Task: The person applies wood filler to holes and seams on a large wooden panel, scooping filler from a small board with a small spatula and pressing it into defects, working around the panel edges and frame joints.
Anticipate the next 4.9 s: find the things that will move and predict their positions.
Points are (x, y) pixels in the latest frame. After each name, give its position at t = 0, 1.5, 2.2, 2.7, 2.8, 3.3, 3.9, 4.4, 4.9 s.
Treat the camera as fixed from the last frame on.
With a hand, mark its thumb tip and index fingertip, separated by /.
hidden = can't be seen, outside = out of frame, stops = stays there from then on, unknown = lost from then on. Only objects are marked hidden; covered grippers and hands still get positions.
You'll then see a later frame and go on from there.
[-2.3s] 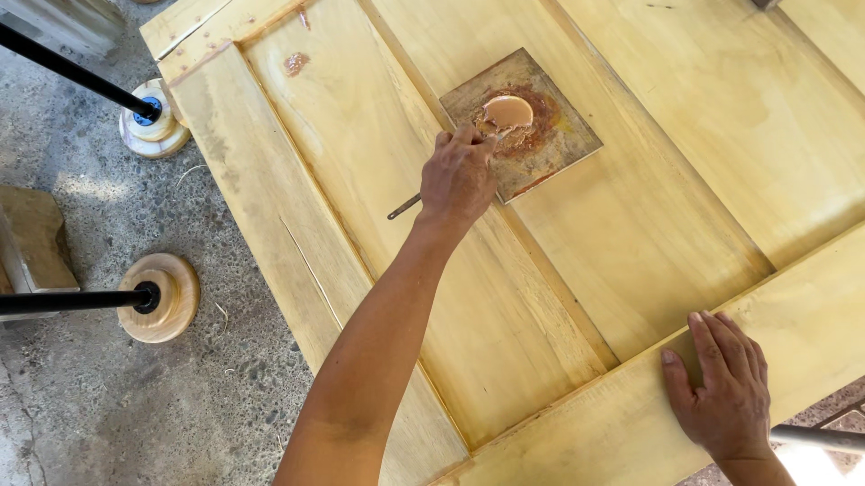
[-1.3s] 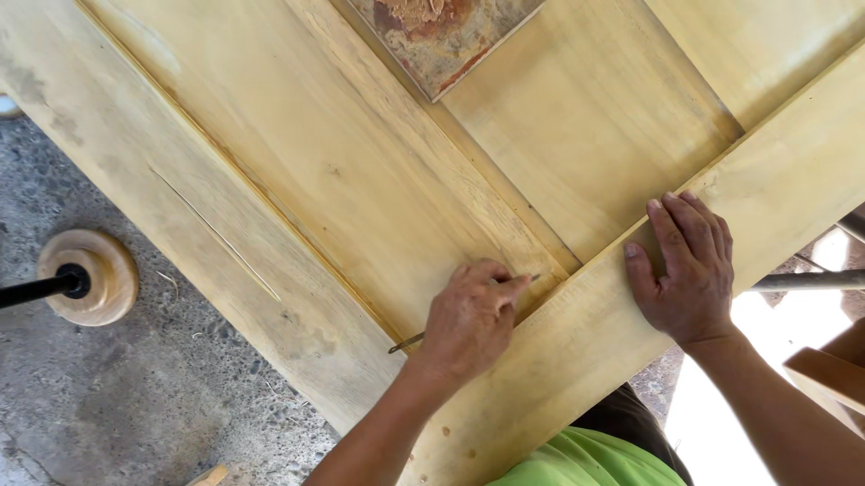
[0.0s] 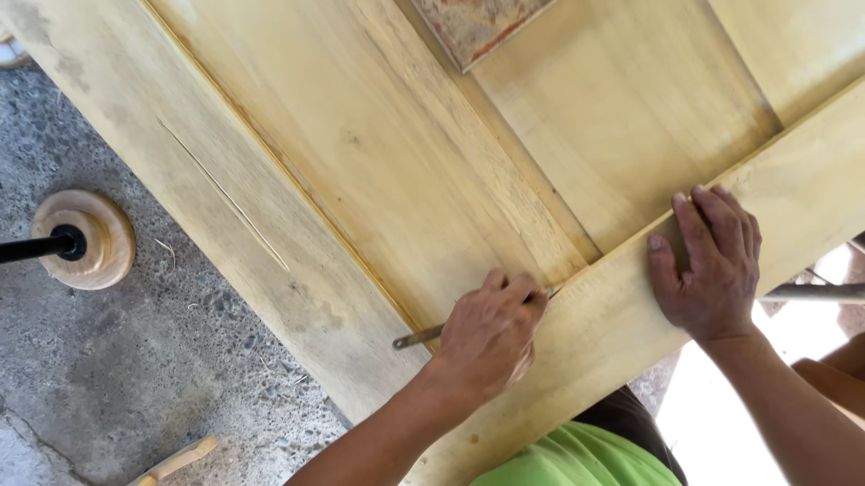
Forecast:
thin metal spatula: (477, 317) (437, 342) (658, 205) (613, 223) (641, 202) outside outside (766, 119) (711, 123)
left hand: (524, 329)/(536, 303) (483, 338)/(503, 317) (542, 384)/(512, 375) (522, 357)/(487, 349) (522, 355)/(488, 347) (517, 356)/(473, 357) (516, 354)/(469, 354) (512, 364)/(463, 361) (508, 362)/(460, 358)
right hand: (658, 237)/(680, 203) (660, 239)/(679, 207) (618, 254)/(575, 252) (596, 266)/(547, 278) (618, 248)/(571, 260) outside outside (713, 175)/(676, 186) (699, 178)/(660, 203)

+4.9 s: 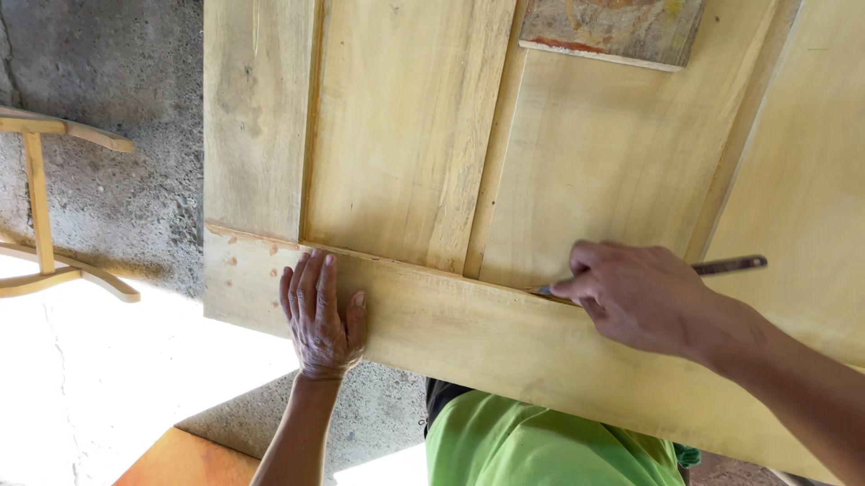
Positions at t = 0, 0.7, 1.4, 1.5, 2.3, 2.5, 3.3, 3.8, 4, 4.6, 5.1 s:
thin metal spatula: (649, 277) (681, 277) (609, 274) (607, 258) (603, 279) (599, 281) (616, 279) (635, 315) (705, 329) (692, 300) (743, 255)
left hand: (359, 290)/(328, 254) (361, 290)/(330, 252) (362, 290)/(332, 254) (362, 291)/(333, 255) (362, 292)/(334, 256) (364, 292)/(334, 257) (362, 302)/(337, 265) (371, 312)/(350, 275) (368, 309)/(347, 274) (391, 300)/(362, 267) (392, 301)/(361, 266)
right hand: (600, 303)/(564, 296) (587, 298)/(557, 296) (554, 289)/(518, 270) (553, 286)/(520, 271) (549, 295)/(517, 286) (547, 296)/(516, 288) (564, 300)/(528, 290) (569, 321)/(543, 314) (634, 321)/(599, 315) (608, 305)/(575, 286) (675, 239)/(641, 221)

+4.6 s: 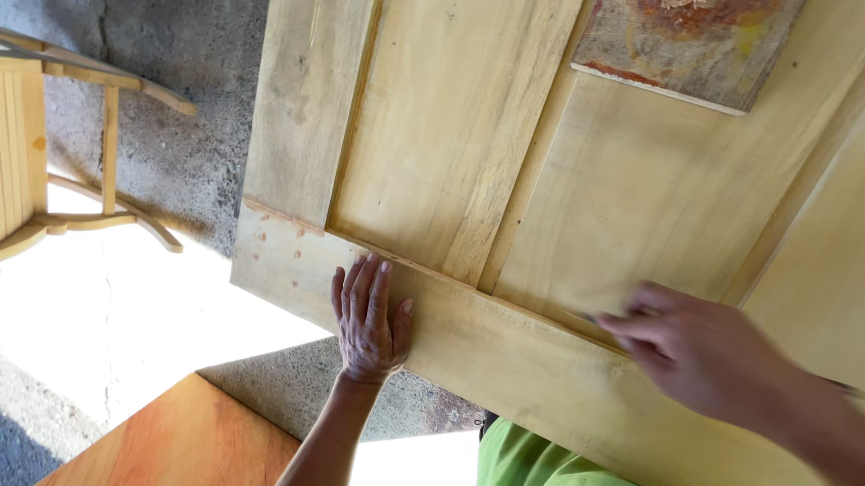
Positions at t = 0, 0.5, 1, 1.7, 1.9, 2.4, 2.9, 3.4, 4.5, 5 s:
thin metal spatula: (714, 354) (778, 317) (820, 87) (777, 373) (758, 365) (717, 332) (703, 323) (806, 370) (666, 315) (798, 378)
left hand: (405, 298)/(382, 261) (406, 299)/(381, 260) (403, 293)/(378, 252) (398, 293)/(375, 253) (396, 289)/(373, 249) (402, 278)/(377, 234) (403, 282)/(375, 240) (406, 285)/(377, 245) (404, 283)/(377, 243) (409, 283)/(384, 243)
right hand: (622, 342)/(591, 317) (706, 287)/(672, 262) (743, 58)/(725, 39) (692, 370)/(666, 348) (678, 375)/(637, 352) (657, 354)/(605, 333) (645, 346)/(605, 328) (702, 371)/(652, 352) (599, 328)/(551, 306) (704, 369)/(668, 356)

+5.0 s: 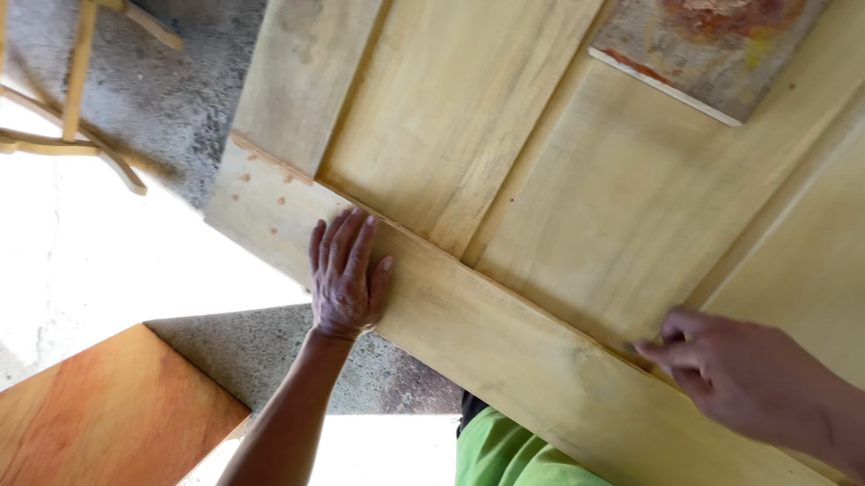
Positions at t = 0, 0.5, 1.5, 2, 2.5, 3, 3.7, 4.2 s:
thin metal spatula: (737, 385) (713, 394) (783, 197) (798, 110) (711, 115) (538, 215) (497, 266) (522, 268)
left hand: (390, 250)/(371, 206) (396, 257)/(393, 221) (393, 263)/(371, 218) (392, 261)/(369, 215) (416, 249)/(405, 219) (560, 193)/(582, 190) (511, 300)/(538, 309) (539, 297)/(569, 315)
right hand: (656, 369)/(624, 354) (648, 375)/(613, 352) (755, 168)/(742, 142) (743, 73)/(733, 49) (681, 96)/(670, 65) (621, 318)/(691, 284) (657, 412)/(715, 423) (652, 417)/(706, 424)

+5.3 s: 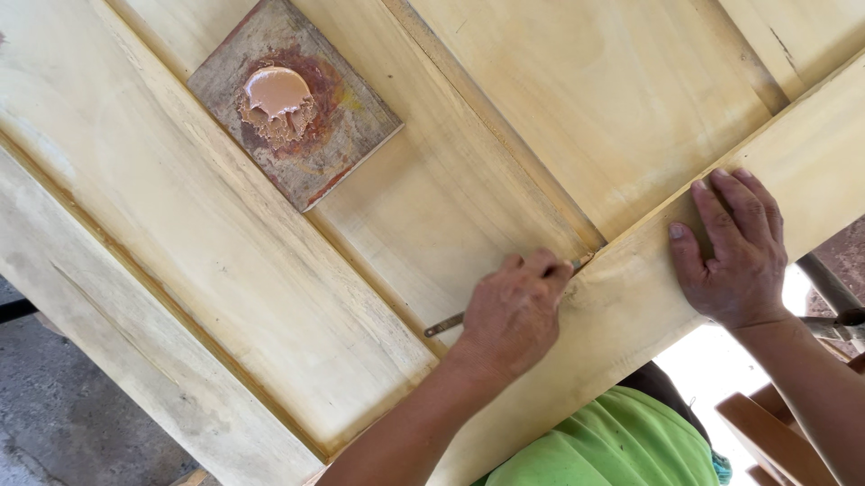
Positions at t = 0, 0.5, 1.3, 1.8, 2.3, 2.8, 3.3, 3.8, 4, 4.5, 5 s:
thin metal spatula: (508, 296) (504, 297) (451, 333) (496, 305) (469, 383) (565, 187) (423, 70) (409, 75) (396, 93) (772, 77) (694, 101)
left hand: (546, 294)/(559, 276) (546, 299)/(560, 280) (492, 329)/(516, 308) (537, 309)/(549, 289) (483, 375)/(477, 348) (509, 382)/(468, 353) (488, 360)/(432, 350) (487, 364)/(431, 350) (473, 373)/(419, 362) (500, 361)/(446, 391) (500, 321)/(450, 359)
right hand: (679, 225)/(699, 186) (682, 222)/(699, 183) (679, 217)/(700, 181) (683, 216)/(704, 180) (541, 383)/(532, 348) (536, 190)/(516, 160) (368, 93)/(341, 85) (332, 103)/(306, 90) (331, 116)/(311, 107) (713, 141)/(673, 151) (680, 155)/(628, 176)

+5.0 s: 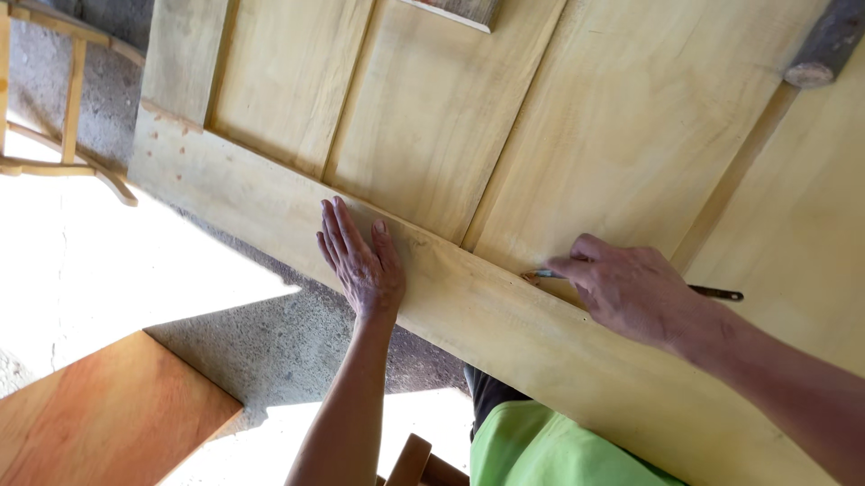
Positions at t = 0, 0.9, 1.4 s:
thin metal spatula: (632, 285) (639, 276) (604, 264)
right hand: (582, 295)/(551, 268) (571, 288)/(534, 276) (554, 280)/(526, 268)

